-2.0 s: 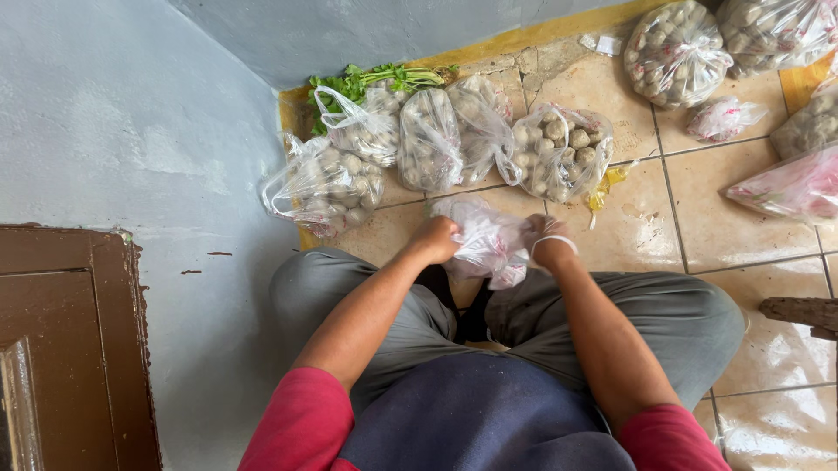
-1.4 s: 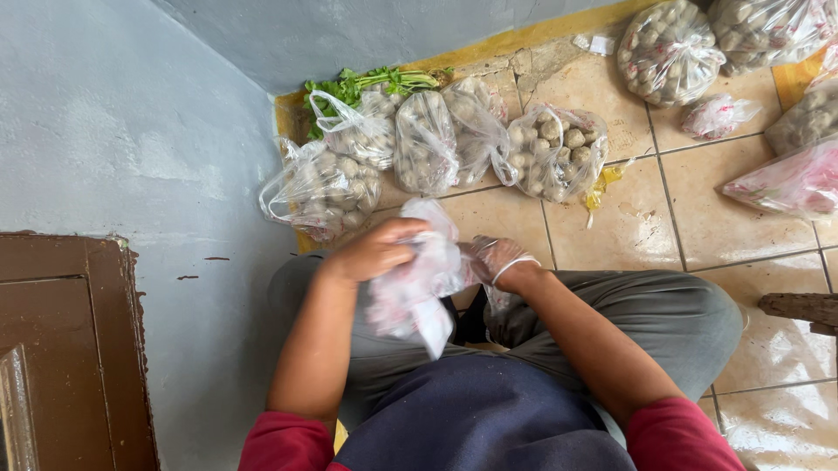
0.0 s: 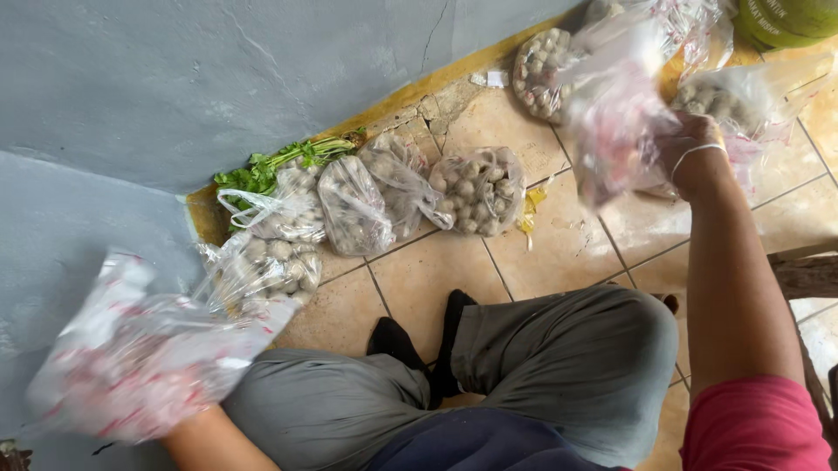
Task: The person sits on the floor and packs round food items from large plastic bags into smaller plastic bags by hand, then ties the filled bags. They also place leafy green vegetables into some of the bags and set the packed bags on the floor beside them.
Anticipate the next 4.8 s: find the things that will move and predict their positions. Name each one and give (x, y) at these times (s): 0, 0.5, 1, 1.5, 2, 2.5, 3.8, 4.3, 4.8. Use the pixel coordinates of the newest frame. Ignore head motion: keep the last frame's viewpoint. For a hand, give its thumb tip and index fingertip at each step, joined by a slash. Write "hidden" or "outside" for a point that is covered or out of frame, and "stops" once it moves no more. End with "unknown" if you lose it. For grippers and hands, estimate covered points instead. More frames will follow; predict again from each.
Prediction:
clear plastic bag with red print: (151, 360) (386, 297) (411, 294) (439, 273) (406, 274) (429, 272) (413, 305) (430, 317) (426, 318)
empty red-printed plastic bag: (615, 118) (581, 57) (499, 99) stops
bunch of red-printed plastic bags: (618, 137) (595, 68) (537, 99) stops
left hand: (82, 363)/(81, 330) (385, 300)/(391, 293) (356, 262)/(381, 239) (356, 258)/(350, 251) (372, 261)/(379, 256) (407, 279)/(400, 243) (386, 285)/(382, 262) (435, 306)/(422, 293) (438, 302)/(432, 289)
right hand: (653, 130)/(645, 112) (536, 98)/(594, 70) (498, 276)/(460, 203) (460, 246)/(458, 242) (424, 289)/(427, 267) (444, 284)/(443, 280) (434, 306)/(434, 302) (417, 217)/(411, 174) (342, 219)/(349, 198)

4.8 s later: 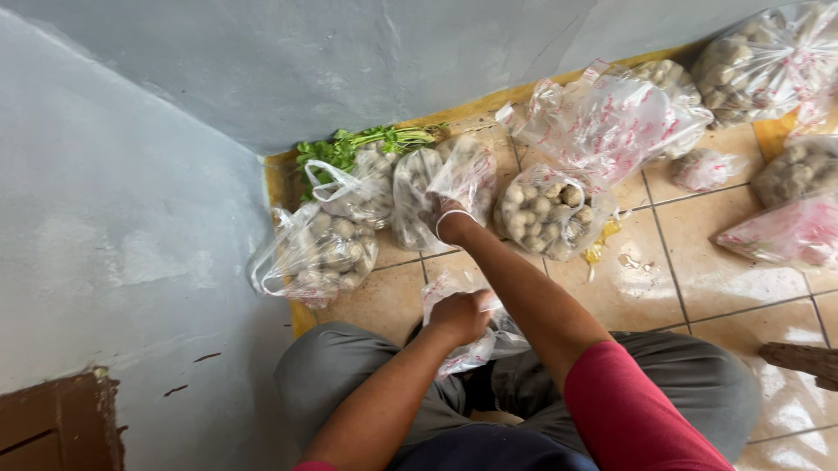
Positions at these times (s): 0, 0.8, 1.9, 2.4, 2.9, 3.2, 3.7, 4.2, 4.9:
clear plastic bag with red print: (474, 327) (532, 269) (522, 316) (469, 306) (447, 298) (498, 320) (467, 346) (462, 334) (511, 312)
empty red-printed plastic bag: (589, 124) (589, 124) (589, 124) (589, 124) (608, 119) (592, 159) (479, 221) (610, 58) (584, 156)
open plastic bag of meatballs: (547, 212) (570, 202) (555, 217) (548, 225) stops
left hand: (490, 314)/(484, 299) (562, 229)/(553, 170) (504, 235)/(506, 227) (481, 316)/(480, 269) (473, 318)/(476, 319) (480, 284)/(482, 270) (465, 359)/(459, 341) (481, 319)/(462, 321) (497, 268)/(498, 261)
right hand: (413, 210)/(421, 190) (570, 213)/(599, 193) (597, 209)/(599, 215) (590, 196)/(602, 175) (624, 121)/(621, 117) (655, 193)/(652, 177) (521, 234)/(523, 225) (598, 143)/(623, 104) (604, 262)/(600, 262)

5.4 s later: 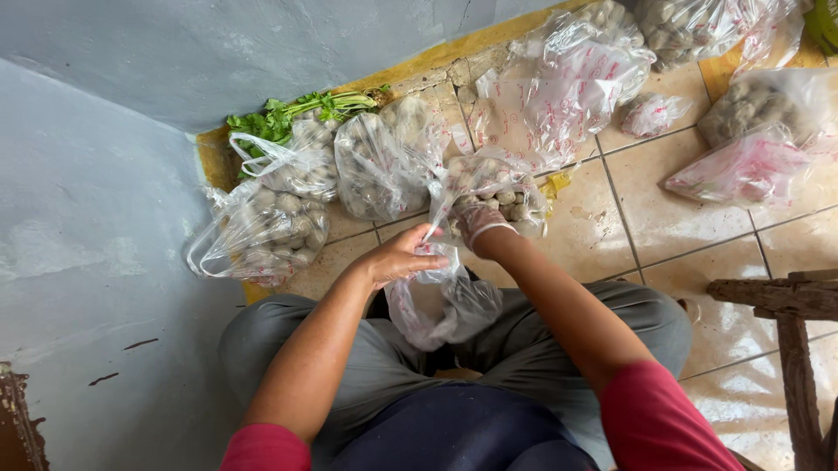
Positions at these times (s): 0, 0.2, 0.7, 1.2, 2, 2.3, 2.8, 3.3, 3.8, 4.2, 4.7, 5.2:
clear plastic bag with red print: (441, 298) (421, 285) (422, 281) (434, 278) (453, 288) (453, 293) (453, 300) (455, 293) (451, 294) (442, 305) (443, 305) (438, 297)
round grey meatball: hidden hidden (487, 216) (440, 274) hidden hidden hidden hidden hidden hidden hidden hidden
left hand: (436, 264)/(435, 235) (428, 275)/(438, 234) (428, 254)/(433, 239) (427, 244)/(431, 229) (425, 266)/(428, 243) (437, 264)/(434, 240) (439, 259)/(437, 253) (425, 253)/(442, 223) (431, 272)/(425, 234) (409, 250)/(415, 237) (429, 264)/(428, 236) (433, 243)/(430, 237)
right hand: (462, 233)/(461, 219) (466, 218)/(459, 213) (477, 232)/(473, 219) (425, 265)/(423, 262) (470, 229)/(469, 227) (491, 224)/(487, 211) (432, 281)/(419, 269) (480, 280)/(465, 270) (463, 252)/(464, 250) (433, 360)/(436, 338) (485, 227)/(483, 213) (477, 215)/(481, 205)

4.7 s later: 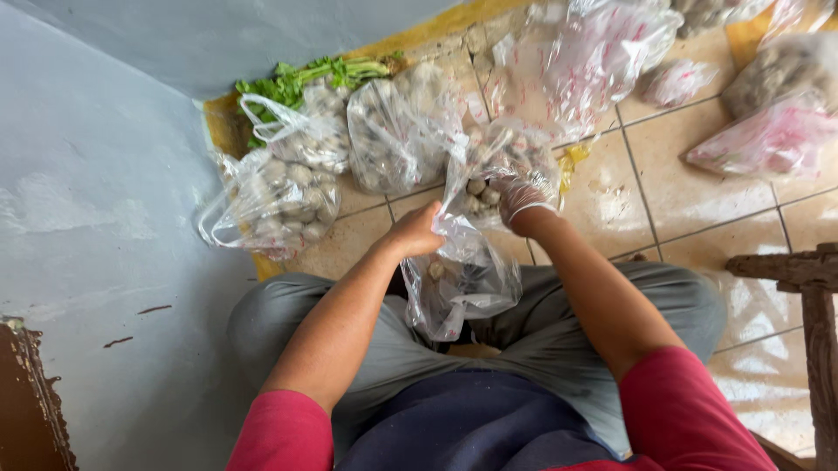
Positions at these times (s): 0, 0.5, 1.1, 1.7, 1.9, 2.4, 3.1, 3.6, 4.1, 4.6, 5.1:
clear plastic bag with red print: (456, 281) (450, 273) (459, 277) (465, 266) (457, 277) (463, 278) (467, 282) (464, 279) (465, 274) (466, 269) (464, 277)
round grey meatball: hidden hidden hidden (503, 190) (487, 255) hidden hidden hidden hidden hidden hidden
left hand: (442, 239)/(441, 211) (446, 218)/(442, 212) (447, 222)/(446, 210) (452, 213)/(447, 212) (454, 213)/(449, 213) (430, 252)/(441, 228) (456, 231)/(464, 180) (451, 216)/(452, 177) (451, 212)/(456, 199) (466, 221)/(466, 204) (453, 209)/(457, 202)
right hand: (500, 202)/(497, 188) (491, 189)/(495, 179) (500, 202)/(501, 196) (494, 204)/(490, 194) (479, 276)/(470, 255) (468, 336)/(445, 317) (501, 181)/(500, 166) (481, 187)/(481, 190) (487, 206)/(485, 203) (499, 195)/(499, 181) (463, 260)/(459, 249)

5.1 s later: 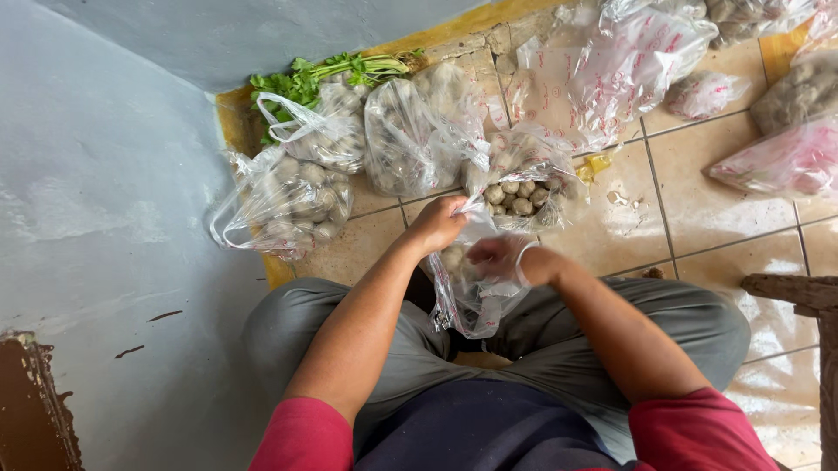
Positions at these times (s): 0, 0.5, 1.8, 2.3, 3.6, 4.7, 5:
left hand: (469, 215)/(472, 207) (459, 237)/(475, 218) (456, 233)/(475, 214) (459, 211)/(465, 195) (462, 221)/(465, 169) (461, 220)/(466, 166) (454, 227)/(465, 173)
right hand: (478, 269)/(473, 257) (504, 212)/(499, 204) (497, 203)/(499, 194) (486, 275)/(480, 265) (473, 269)/(464, 247) (491, 268)/(481, 256) (488, 231)/(488, 229)

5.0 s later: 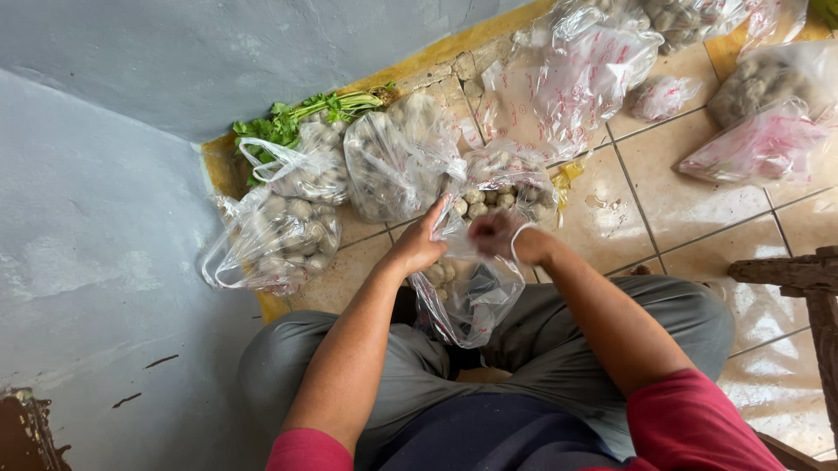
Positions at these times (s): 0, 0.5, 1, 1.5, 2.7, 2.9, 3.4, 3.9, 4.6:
left hand: (440, 246)/(444, 193) (443, 244)/(446, 189) (448, 232)/(447, 191) (448, 246)/(456, 195) (437, 245)/(441, 210) (439, 242)/(446, 207) (442, 248)/(449, 233) (446, 231)/(446, 228) (453, 227)/(463, 208)
right hand: (473, 246)/(473, 244) (467, 187)/(468, 164) (458, 287)/(451, 269) (494, 210)/(494, 201) (480, 215)/(480, 204) (481, 283)/(466, 269) (463, 219)/(460, 211) (474, 228)/(474, 211) (488, 205)/(488, 185)

